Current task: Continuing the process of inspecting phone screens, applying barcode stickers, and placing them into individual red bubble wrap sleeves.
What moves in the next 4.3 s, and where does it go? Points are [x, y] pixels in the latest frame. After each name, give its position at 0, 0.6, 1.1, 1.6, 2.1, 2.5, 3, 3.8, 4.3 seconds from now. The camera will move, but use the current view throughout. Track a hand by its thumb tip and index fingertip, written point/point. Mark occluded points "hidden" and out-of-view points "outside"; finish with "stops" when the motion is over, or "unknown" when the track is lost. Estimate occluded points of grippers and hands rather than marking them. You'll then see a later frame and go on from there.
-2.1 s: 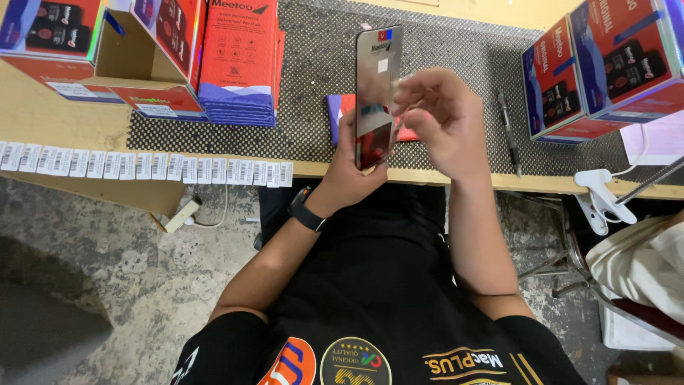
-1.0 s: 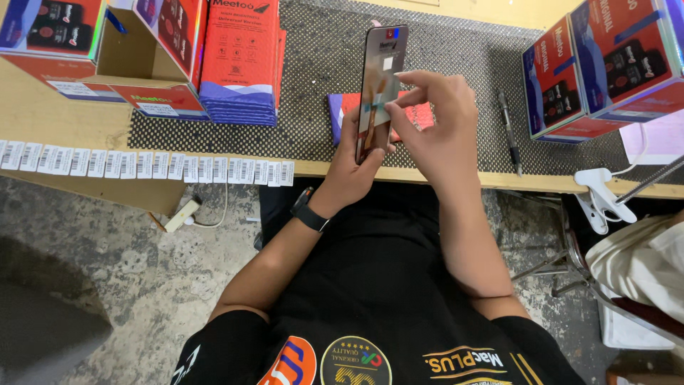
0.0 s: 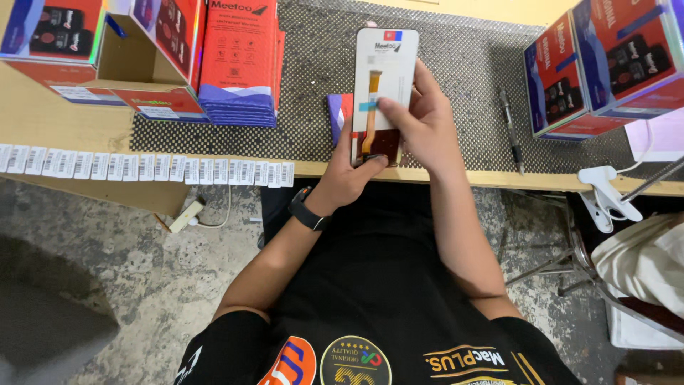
phone screen panel: [384, 96] [364, 88] [387, 86] [398, 91] [405, 97] [413, 105] [410, 109] [395, 92] [409, 92]
left hand: [386, 162]/[376, 113] [371, 136]/[348, 93] [382, 139]/[370, 92] [384, 147]/[389, 100] [383, 151]/[391, 99] [388, 157]/[398, 99] [385, 163]/[398, 105] [390, 149]/[373, 92] [415, 177]/[416, 120]
right hand: [382, 108]/[392, 63] [353, 166]/[408, 83] [389, 161]/[412, 134] [398, 170]/[395, 149] [406, 145]/[405, 121] [446, 94]/[446, 58] [441, 84]/[424, 41] [423, 90]/[428, 59] [413, 116]/[414, 81]

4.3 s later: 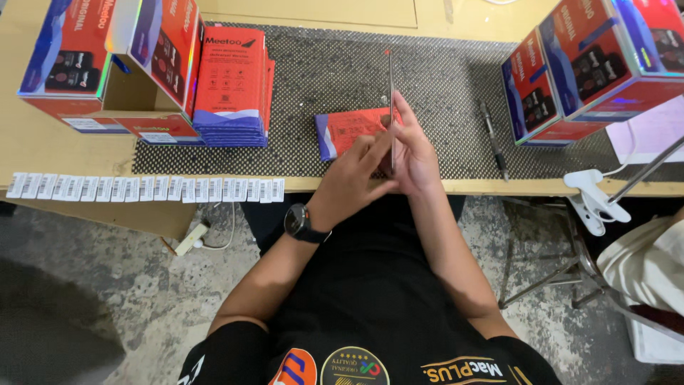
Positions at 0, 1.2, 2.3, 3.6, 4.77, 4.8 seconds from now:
phone screen panel: [391, 112] [382, 155] [372, 140] [411, 121] [386, 95] [387, 95]
clear printed protective film: hidden hidden hidden [411, 121] [374, 120] [370, 124]
left hand: [401, 191]/[397, 138] [380, 138]/[389, 133] [378, 165]/[379, 152] [379, 174]/[375, 176] [371, 170]/[362, 152] [371, 169]/[362, 151]
right hand: [397, 135]/[398, 102] [387, 176]/[377, 113] [378, 159]/[381, 107] [447, 107]/[457, 76] [377, 158]/[378, 163] [374, 170]/[374, 173]

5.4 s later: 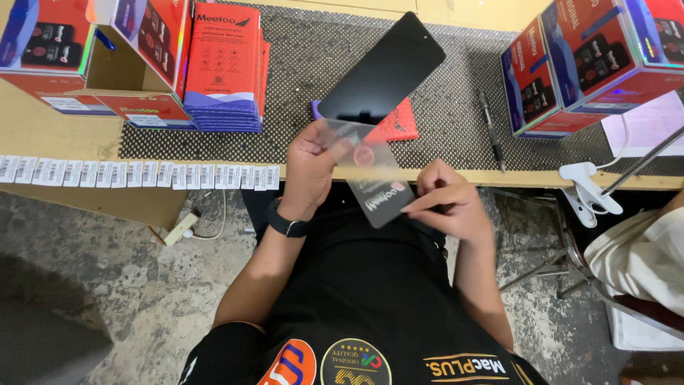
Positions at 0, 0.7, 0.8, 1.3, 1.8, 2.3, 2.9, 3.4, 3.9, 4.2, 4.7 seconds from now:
phone screen panel: [382, 77] [365, 126] [363, 127] [360, 131] [363, 131] [363, 132] [363, 135] [368, 142] [374, 161] [372, 166] [369, 167]
clear printed protective film: [367, 169] [367, 188] [362, 187] [356, 186] [356, 184] [358, 183] [365, 138] [368, 143] [374, 162] stops
left hand: [358, 145]/[344, 125] [316, 171]/[311, 136] [308, 167]/[298, 126] [305, 165]/[296, 127] [307, 164]/[298, 127] [306, 164]/[295, 126] [312, 167]/[301, 127] [311, 170]/[302, 128] [320, 187]/[321, 140] [323, 185]/[334, 155] [322, 163]/[329, 165]
right hand: [406, 220]/[409, 214] [431, 194]/[430, 192] [426, 194]/[425, 192] [418, 195]/[419, 191] [420, 194]/[421, 190] [422, 191]/[422, 188] [436, 159]/[432, 155] [430, 164]/[435, 153] [434, 177]/[436, 177] [434, 170]/[434, 172] [433, 155]/[434, 158]

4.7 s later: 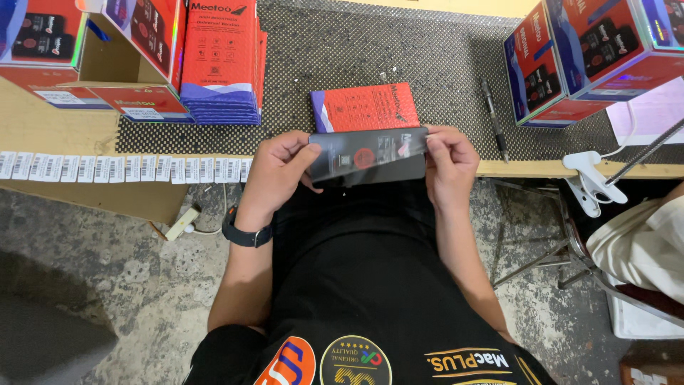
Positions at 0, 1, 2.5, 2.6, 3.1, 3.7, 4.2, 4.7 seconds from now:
phone screen panel: [368, 157] [378, 132] [391, 97] [393, 92] [367, 81] [380, 83] [382, 85] [371, 83]
clear printed protective film: [368, 154] [379, 104] [391, 97] [393, 92] [367, 81] [380, 83] [382, 85] [371, 83]
left hand: [320, 153]/[327, 155] [315, 116]/[315, 131] [369, 166]/[358, 155] [367, 161]/[356, 151] [353, 148]/[337, 133] [366, 150]/[350, 132] stops
right hand: [433, 144]/[434, 147] [471, 82]/[476, 85] [475, 64]/[454, 37] [476, 53]/[451, 31] [361, 152]/[365, 131] [375, 131]/[369, 133] [399, 112]/[372, 126] [380, 135]/[372, 122]

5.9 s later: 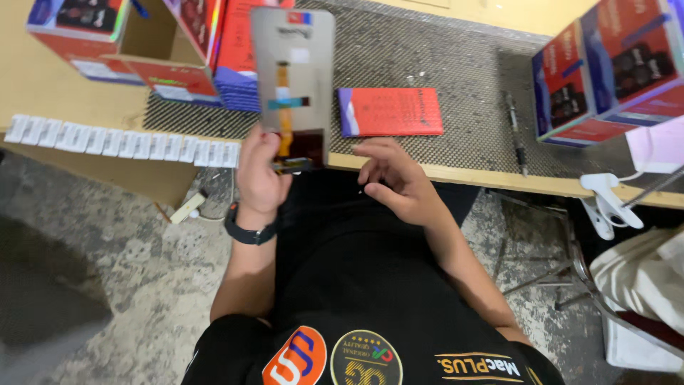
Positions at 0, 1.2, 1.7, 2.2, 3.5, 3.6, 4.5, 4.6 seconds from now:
phone screen panel: [294, 91] [381, 131] [390, 132] [388, 132] [394, 146] [394, 147] [403, 127] [403, 124]
white barcode sticker: hidden [405, 131] [405, 132] [400, 130] [413, 139] [411, 140] [419, 117] [417, 114]
black and clear pen: hidden hidden hidden hidden hidden hidden [512, 129] [521, 109]
left hand: [271, 147]/[280, 127] [351, 172]/[378, 147] [360, 175]/[388, 149] [361, 175]/[388, 151] [364, 183]/[384, 160] [362, 184]/[382, 158] [386, 156]/[397, 135] [385, 152]/[395, 135]
right hand: [367, 193]/[359, 153] [398, 142]/[419, 130] [402, 142]/[424, 138] [398, 136]/[421, 134] [402, 140]/[447, 106] [393, 149]/[433, 110] [513, 156]/[519, 147] [511, 147]/[517, 139]

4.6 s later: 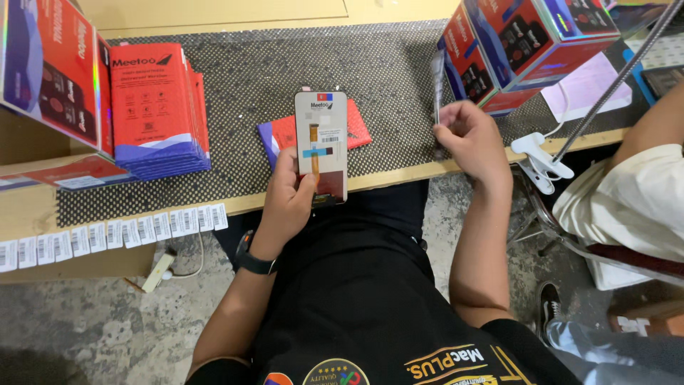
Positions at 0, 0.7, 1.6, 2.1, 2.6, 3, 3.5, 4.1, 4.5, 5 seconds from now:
phone screen panel: [322, 148] [312, 142] [317, 146] [317, 146] [317, 147] [318, 147] [318, 147] [317, 147] [316, 146] [330, 114]
black and clear pen: [438, 94] [393, 149] [397, 148] [397, 150] [396, 149] [398, 150] [399, 150] [397, 150] [392, 111] [390, 98]
left hand: [313, 180]/[318, 159] [301, 172]/[304, 141] [311, 173]/[308, 145] [312, 174]/[309, 146] [311, 175]/[309, 147] [312, 178]/[310, 150] [311, 175]/[310, 147] [310, 175]/[310, 149] [310, 175]/[307, 146] [338, 162]/[331, 128]
right hand: [436, 135]/[439, 126] [342, 145]/[353, 138] [341, 145]/[353, 143] [341, 145]/[352, 144] [341, 148]/[353, 146] [341, 147]/[355, 145] [343, 145]/[356, 142] [340, 150]/[355, 147] [389, 134]/[401, 136] [344, 166]/[341, 123]

